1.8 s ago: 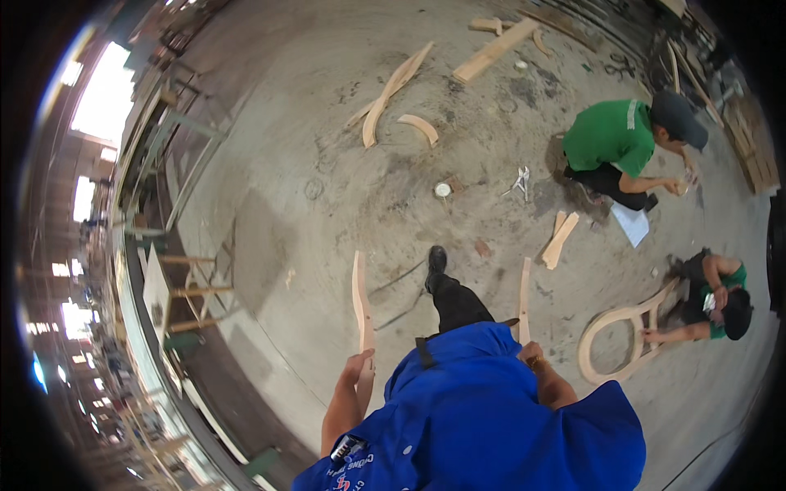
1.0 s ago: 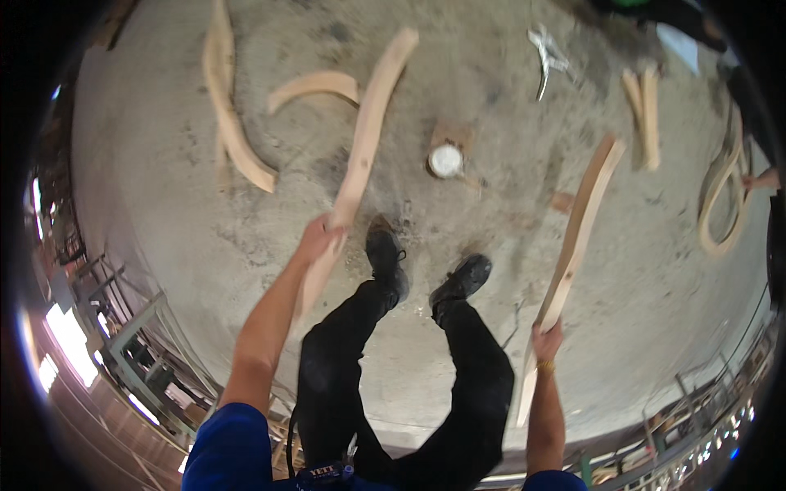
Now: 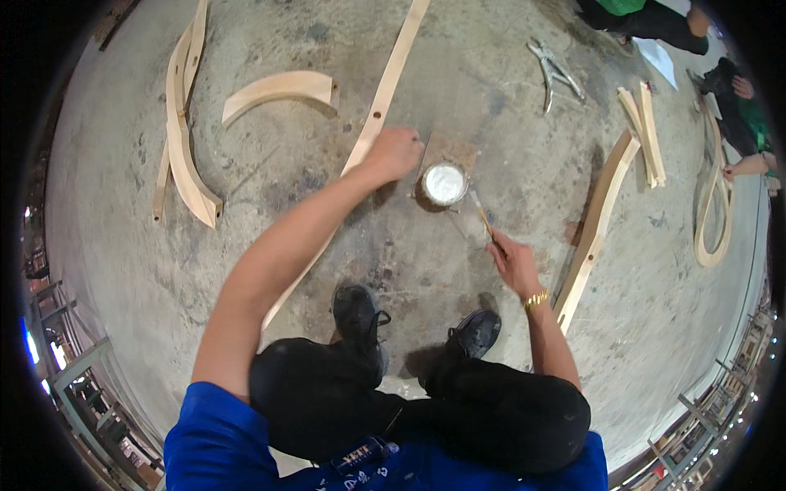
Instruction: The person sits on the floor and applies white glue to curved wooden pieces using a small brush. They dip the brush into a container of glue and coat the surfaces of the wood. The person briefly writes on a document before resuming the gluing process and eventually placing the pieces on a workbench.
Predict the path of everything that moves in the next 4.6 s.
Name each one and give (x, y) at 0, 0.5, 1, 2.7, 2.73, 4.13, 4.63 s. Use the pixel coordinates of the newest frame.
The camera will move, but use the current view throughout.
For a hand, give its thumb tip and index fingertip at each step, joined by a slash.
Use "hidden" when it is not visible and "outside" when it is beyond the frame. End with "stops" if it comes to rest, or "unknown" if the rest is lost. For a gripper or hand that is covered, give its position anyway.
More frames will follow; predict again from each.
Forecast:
glue pot on a square board: (445, 183) (453, 190) (468, 210) (652, 393) (653, 392) (545, 225) (594, 321)
thin wooden glue brush: (486, 223) (547, 246) (560, 246) (667, 416) (663, 420) (574, 241) (598, 294)
left hand: (432, 142)/(420, 138) (488, 170)/(462, 132) (473, 166)/(464, 173) (488, 56)/(522, 4) (487, 55)/(522, 1) (418, 109)/(425, 96) (391, 110)/(402, 82)
right hand: (500, 243)/(500, 230) (553, 251)/(535, 246) (550, 243)/(553, 240) (656, 342)/(657, 330) (657, 344)/(657, 331) (578, 235)/(581, 230) (594, 277)/(600, 259)

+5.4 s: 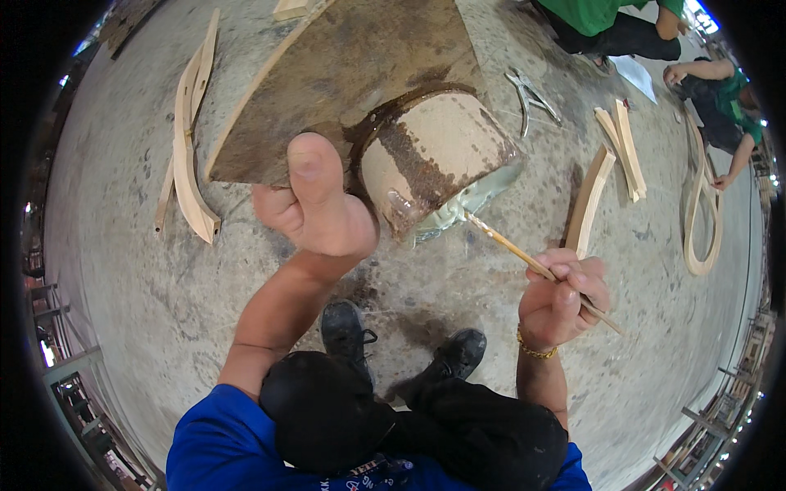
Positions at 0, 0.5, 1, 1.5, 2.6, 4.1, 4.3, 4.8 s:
long curved wooden piece: (334, 203) (334, 203) (334, 203) (348, 167) (425, 252) (435, 252) (430, 253) (427, 248)
glue pot on a square board: (436, 162) (433, 179) (407, 225) (417, 207) stops
thin wooden glue brush: (540, 269) (515, 225) (471, 232) (496, 228) (514, 223) (489, 247) (485, 257) (491, 255)
left hand: (304, 149)/(291, 88) (366, 129)/(375, 116) (391, 199)/(394, 199) (361, 179)/(352, 176) (414, 284)/(409, 244) stops
right hand: (568, 290)/(572, 270) (544, 236)/(544, 225) (495, 229)/(492, 232) (511, 234)/(498, 231) (534, 244)/(535, 234) (509, 264)/(510, 256) (509, 270)/(510, 263) (509, 270)/(512, 262)

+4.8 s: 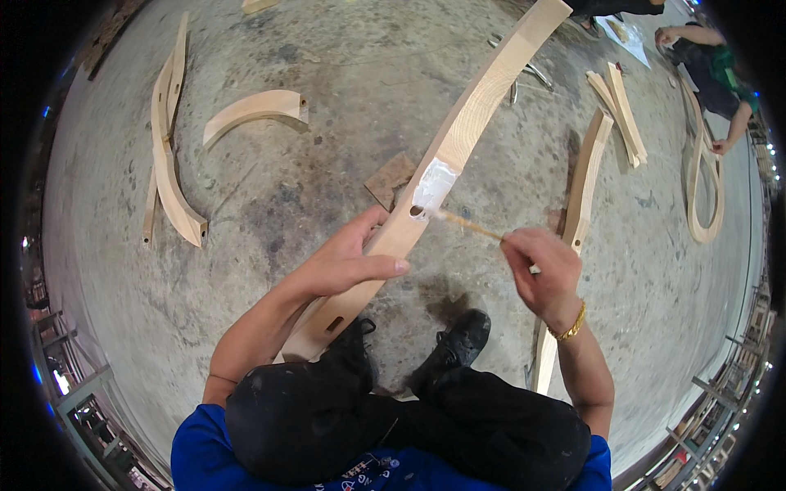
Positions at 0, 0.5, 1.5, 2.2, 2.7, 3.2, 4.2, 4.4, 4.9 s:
long curved wooden piece: (398, 233) (400, 224) (393, 218) (356, 194) (354, 180) (353, 175) (327, 169) stops
glue pot on a square board: (393, 180) (393, 180) (393, 180) (393, 180) (393, 180) (393, 180) (443, 225) stops
thin wooden glue brush: (486, 232) (487, 222) (444, 212) (448, 203) (443, 193) (456, 197) (479, 231) (485, 234) (479, 228)
left hand: (403, 266)/(399, 228) (409, 252)/(396, 217) (404, 236)/(377, 213) (370, 203)/(364, 190) (373, 185)/(363, 178) (368, 183)/(356, 174) (407, 245)/(391, 203) (418, 265)/(412, 216) (420, 268)/(417, 223)
right hand: (508, 247)/(510, 239) (519, 244)/(518, 237) (475, 222)/(476, 220) (463, 209)/(463, 209) (458, 194)/(461, 194) (473, 186)/(476, 186) (495, 238)/(496, 241) (498, 243)/(498, 244) (494, 233)/(493, 232)

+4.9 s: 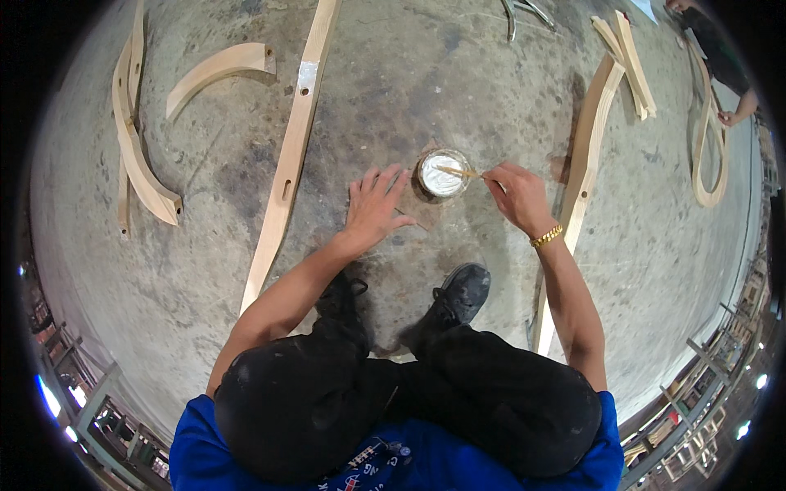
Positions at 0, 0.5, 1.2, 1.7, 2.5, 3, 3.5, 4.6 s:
long curved wooden piece: (297, 124) (297, 124) (303, 122) (349, 105) (381, 126) (382, 124) (380, 126) (368, 110)
thin wooden glue brush: (474, 176) (478, 188) (469, 196) (472, 196) (421, 195) (406, 188) (404, 190) (405, 181)
left hand: (411, 221)/(405, 172) (341, 210)/(314, 167) (287, 242)/(280, 201) (346, 238)/(331, 195) (365, 244)/(350, 204) (366, 245)/(354, 204) (364, 245)/(352, 205) (353, 246)/(357, 200)
right hand: (491, 181)/(491, 179) (492, 198)/(493, 196) (480, 199)/(482, 201) (483, 205)/(485, 205) (437, 199)/(454, 200) (428, 206)/(431, 202) (430, 208)/(432, 203) (422, 192)/(431, 187)

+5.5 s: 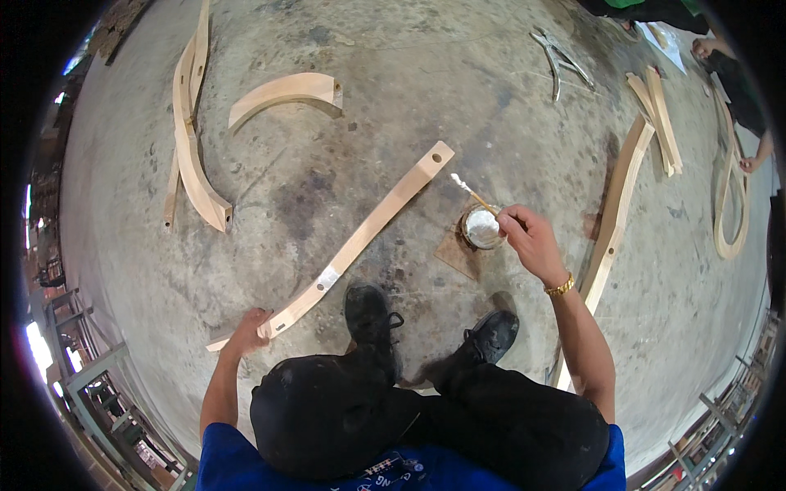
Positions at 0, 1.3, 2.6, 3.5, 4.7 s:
long curved wooden piece: (313, 295) (361, 248) stops
thin wooden glue brush: (486, 205) (465, 192) (479, 180) (471, 194) (477, 173)
left hand: (270, 340)/(277, 309) (431, 184)/(433, 148) stops
right hand: (503, 216)/(501, 225) (476, 203)/(482, 205) (489, 193)/(490, 189) (483, 210)/(485, 204) (490, 192)/(484, 176)

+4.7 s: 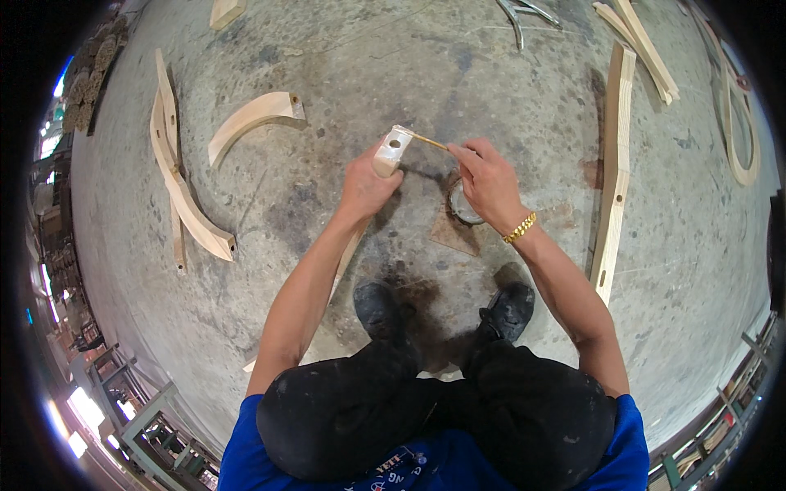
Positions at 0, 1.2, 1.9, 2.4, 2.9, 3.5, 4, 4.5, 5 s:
long curved wooden piece: (346, 254) (326, 291) (345, 253) (337, 258) (341, 246) (389, 175) (378, 174) (342, 224) (362, 96)
thin wooden glue brush: (442, 146) (505, 209) (505, 168) (415, 135) (412, 137) (458, 132) (442, 147) (549, 172) (630, 231)
left hand: (399, 174)/(393, 138) (439, 255)/(441, 243) (402, 179)/(390, 149) (402, 178)/(391, 151) (400, 176)/(391, 149) (400, 179)/(389, 148) (395, 177)/(382, 148) (382, 156)/(360, 152) (393, 48)/(369, 45)
right hand: (462, 162)/(450, 148) (521, 210)/(522, 207) (528, 172)/(535, 168) (433, 117)/(446, 117) (433, 111)/(444, 113) (476, 135)/(480, 135) (450, 157)/(454, 152) (555, 192)/(562, 189) (616, 236)/(623, 234)

